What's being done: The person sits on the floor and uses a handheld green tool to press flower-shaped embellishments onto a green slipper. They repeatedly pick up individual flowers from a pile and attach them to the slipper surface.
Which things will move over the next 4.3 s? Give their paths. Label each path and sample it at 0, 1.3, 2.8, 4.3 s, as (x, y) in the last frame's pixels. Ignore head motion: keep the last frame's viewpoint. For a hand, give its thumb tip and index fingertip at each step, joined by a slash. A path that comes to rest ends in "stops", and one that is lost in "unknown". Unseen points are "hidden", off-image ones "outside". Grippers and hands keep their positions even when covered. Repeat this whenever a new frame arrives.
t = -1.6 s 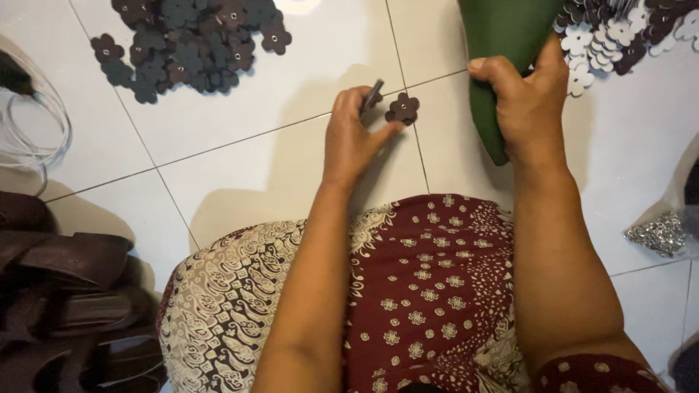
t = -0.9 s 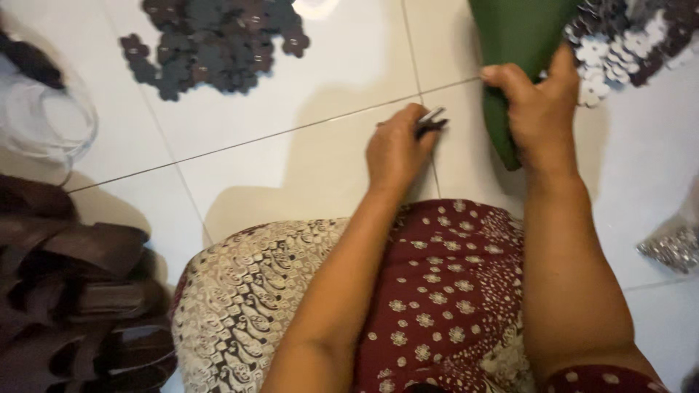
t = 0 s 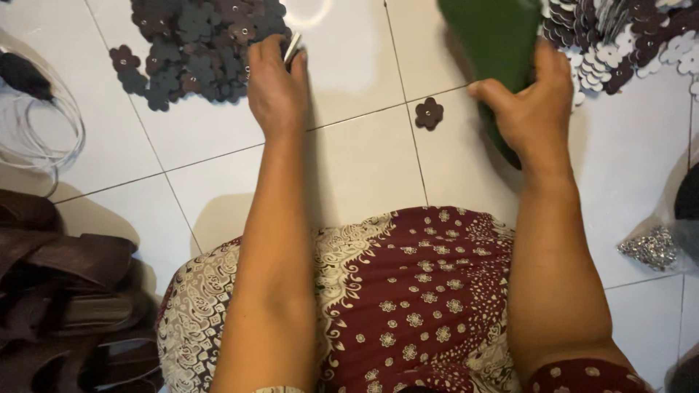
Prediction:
green shoe last: (497, 55) (418, 75) (418, 85) (403, 73)
metal punch rod: (292, 50) (307, 78) (310, 91) (347, 83)
left hand: (301, 54)/(281, 38) (317, 80)/(308, 60) (321, 89)/(314, 80) (350, 91)/(345, 74)
right hand: (479, 91)/(519, 46) (415, 114)/(445, 59) (416, 123)/(446, 65) (401, 141)/(437, 62)

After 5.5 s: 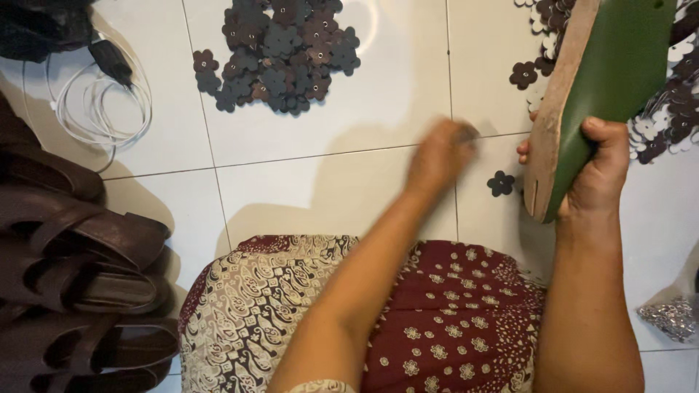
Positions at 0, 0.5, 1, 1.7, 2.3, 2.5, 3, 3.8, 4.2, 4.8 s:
green shoe last: (590, 93) (561, 92) (502, 105) (469, 114) (467, 116) (467, 115) (466, 118) (465, 123) stops
metal punch rod: (465, 135) (330, 37) (333, 51) (330, 55) (325, 48) (359, 85) (361, 105) (365, 116) (367, 117) (380, 117)
dark leather flower: hidden hidden hidden hidden hidden (382, 91) (398, 130) stops
left hand: (466, 142)/(469, 129) (341, 54)/(327, 39) (344, 62)/(333, 54) (336, 63)/(329, 58) (332, 51)/(324, 51) (371, 86)/(365, 88) (374, 112)/(366, 93) (373, 116)/(361, 103) (377, 118)/(365, 106) (392, 121)/(382, 108)
right hand: (594, 128)/(560, 99) (552, 125)/(524, 118) (487, 138)/(506, 112) (458, 150)/(498, 103) (456, 153)/(494, 104) (456, 154)/(496, 104) stops

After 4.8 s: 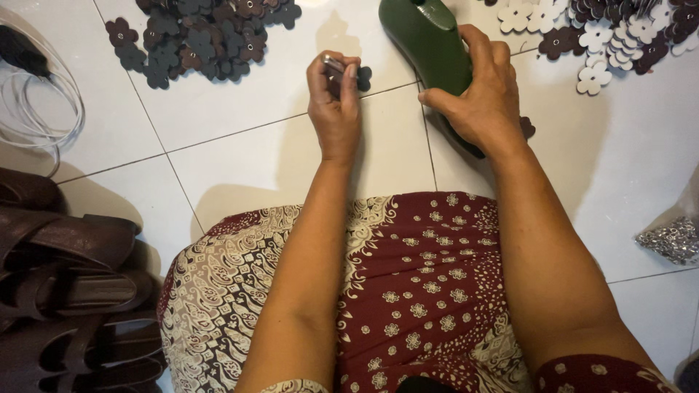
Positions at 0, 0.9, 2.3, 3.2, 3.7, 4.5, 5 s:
green shoe last: (433, 61) (410, 64) (466, 52) (474, 65) (475, 65) (463, 71) (459, 70)
metal punch rod: (339, 68) (360, 75) hidden (200, 51) (338, 52) (348, 69) (307, 39)
dark leather flower: hidden hidden hidden hidden (352, 55) (355, 73) (349, 72)
left hand: (353, 70)/(339, 56) (370, 74)/(363, 58) (434, 106)/(437, 102) (225, 50)/(207, 49) (355, 60)/(347, 54) (351, 77)/(348, 73) (330, 56)/(319, 30)
right hand: (426, 102)/(461, 30) (414, 127)/(453, 42) (502, 82)/(430, 45) (509, 62)/(451, 51) (508, 57)/(440, 58) (484, 65)/(427, 70) (479, 59)/(425, 63)

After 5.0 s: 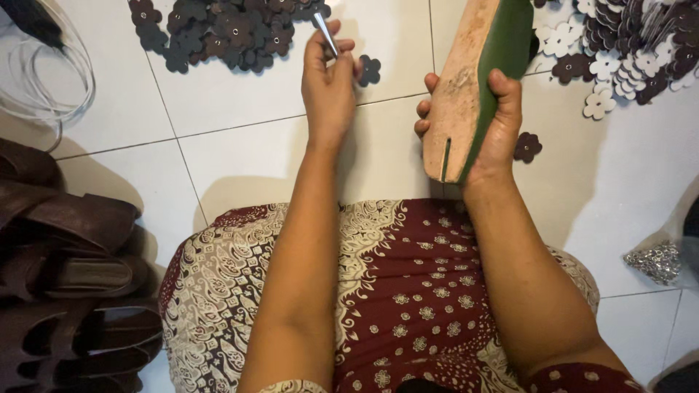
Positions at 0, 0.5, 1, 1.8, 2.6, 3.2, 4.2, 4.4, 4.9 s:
green shoe last: (478, 82) (469, 89) (466, 94) (465, 96) (444, 78) (411, 69) (502, 43) (506, 44) (519, 39)
metal punch rod: (327, 36) (331, 55) (332, 54) (337, 54) hidden hidden (361, 59) (365, 61) (362, 71)
dark leather flower: (368, 70) (368, 70) (368, 70) (368, 70) hidden hidden (375, 70) (378, 73) (395, 72)
left hand: (348, 55)/(340, 29) (345, 57)/(325, 35) (345, 57)/(328, 36) (352, 58)/(334, 34) (376, 70)/(373, 46) (374, 71)/(368, 47) (376, 70)/(359, 57) (376, 69)/(368, 65) (383, 74)/(377, 69)
right hand: (502, 74)/(444, 72) (490, 77)/(438, 77) (485, 82)/(435, 78) (481, 82)/(434, 77) (411, 151)/(459, 81) (404, 141)/(454, 60) (469, 86)/(493, 56) (472, 84)/(495, 58) (484, 75)/(506, 49)

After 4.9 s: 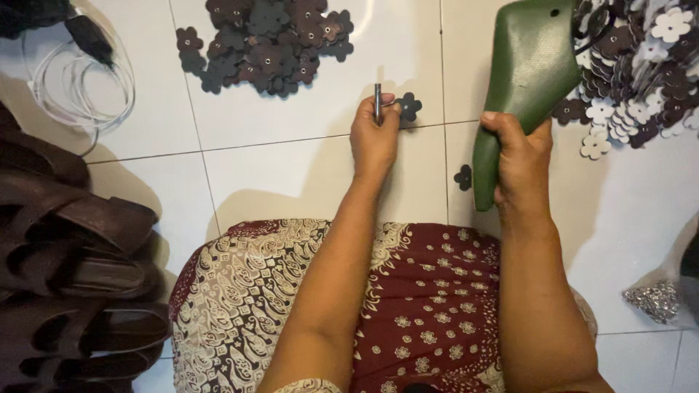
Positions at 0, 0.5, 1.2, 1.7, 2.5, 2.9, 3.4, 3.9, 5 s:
green shoe last: (524, 87) (548, 82) (527, 92) (504, 97) (491, 103) (490, 103) (487, 104) (478, 102) (527, 88)
metal punch rod: (378, 104) (424, 114) (302, 79) (334, 92) (352, 91) (354, 91) (357, 89) (381, 100) (330, 101)
dark leather flower: (408, 107) (457, 148) stops
left hand: (397, 107)/(391, 103) (446, 123)/(436, 125) (310, 80)/(299, 72) (353, 92)/(339, 79) (364, 93)/(346, 73) (366, 93)/(350, 74) (371, 93)/(355, 76) (387, 104)/(388, 85) (347, 100)/(340, 83)
right hand: (492, 117)/(512, 95) (513, 113)/(534, 91) (496, 116)/(514, 98) (478, 122)/(497, 99) (465, 129)/(488, 108) (464, 129)/(485, 109) (463, 132)/(482, 110) (451, 152)/(512, 97) (493, 140)/(522, 105)

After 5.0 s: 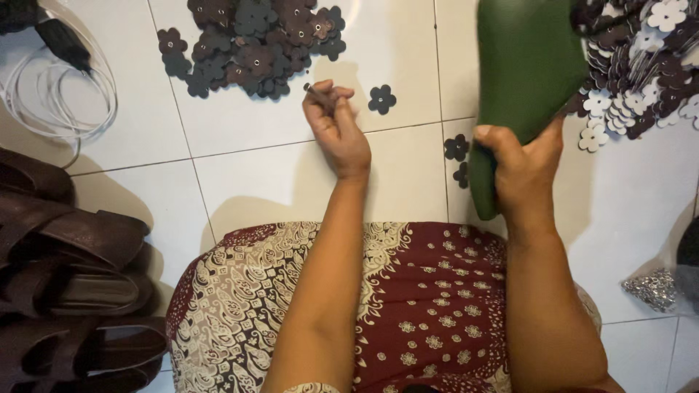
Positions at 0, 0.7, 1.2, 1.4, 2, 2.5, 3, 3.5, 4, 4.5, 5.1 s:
green shoe last: (524, 82) (515, 78) (557, 64) (590, 66) (556, 73) (530, 75) (506, 84) (498, 86) (498, 92) (492, 99) (491, 100)
metal punch rod: (321, 99) (376, 91) (445, 123) (447, 117) (258, 64) (265, 74) (344, 93) (364, 94) (340, 82) (345, 87) (350, 86)
dark leather flower: (382, 99) (381, 102) (446, 134) (479, 142) (479, 142) (479, 142) hidden hidden hidden hidden hidden
dark leather flower: hidden hidden hidden hidden hidden (267, 67) (373, 97) stops
left hand: (340, 98)/(331, 81) (396, 110)/(375, 88) (465, 142)/(443, 127) (460, 124)/(447, 112) (285, 70)/(255, 54) (281, 72)/(272, 62) (360, 93)/(348, 84) (377, 97)/(364, 84) (359, 87)/(347, 68) (355, 88)/(343, 69) (362, 89)/(352, 71)
right hand: (491, 136)/(519, 99) (487, 119)/(505, 97) (519, 106)/(547, 80) (552, 104)/(589, 73) (519, 107)/(544, 82) (497, 107)/(519, 89) (477, 119)/(500, 94) (471, 119)/(491, 94) (473, 123)/(491, 98) (468, 122)/(487, 100) (467, 123)/(490, 97)

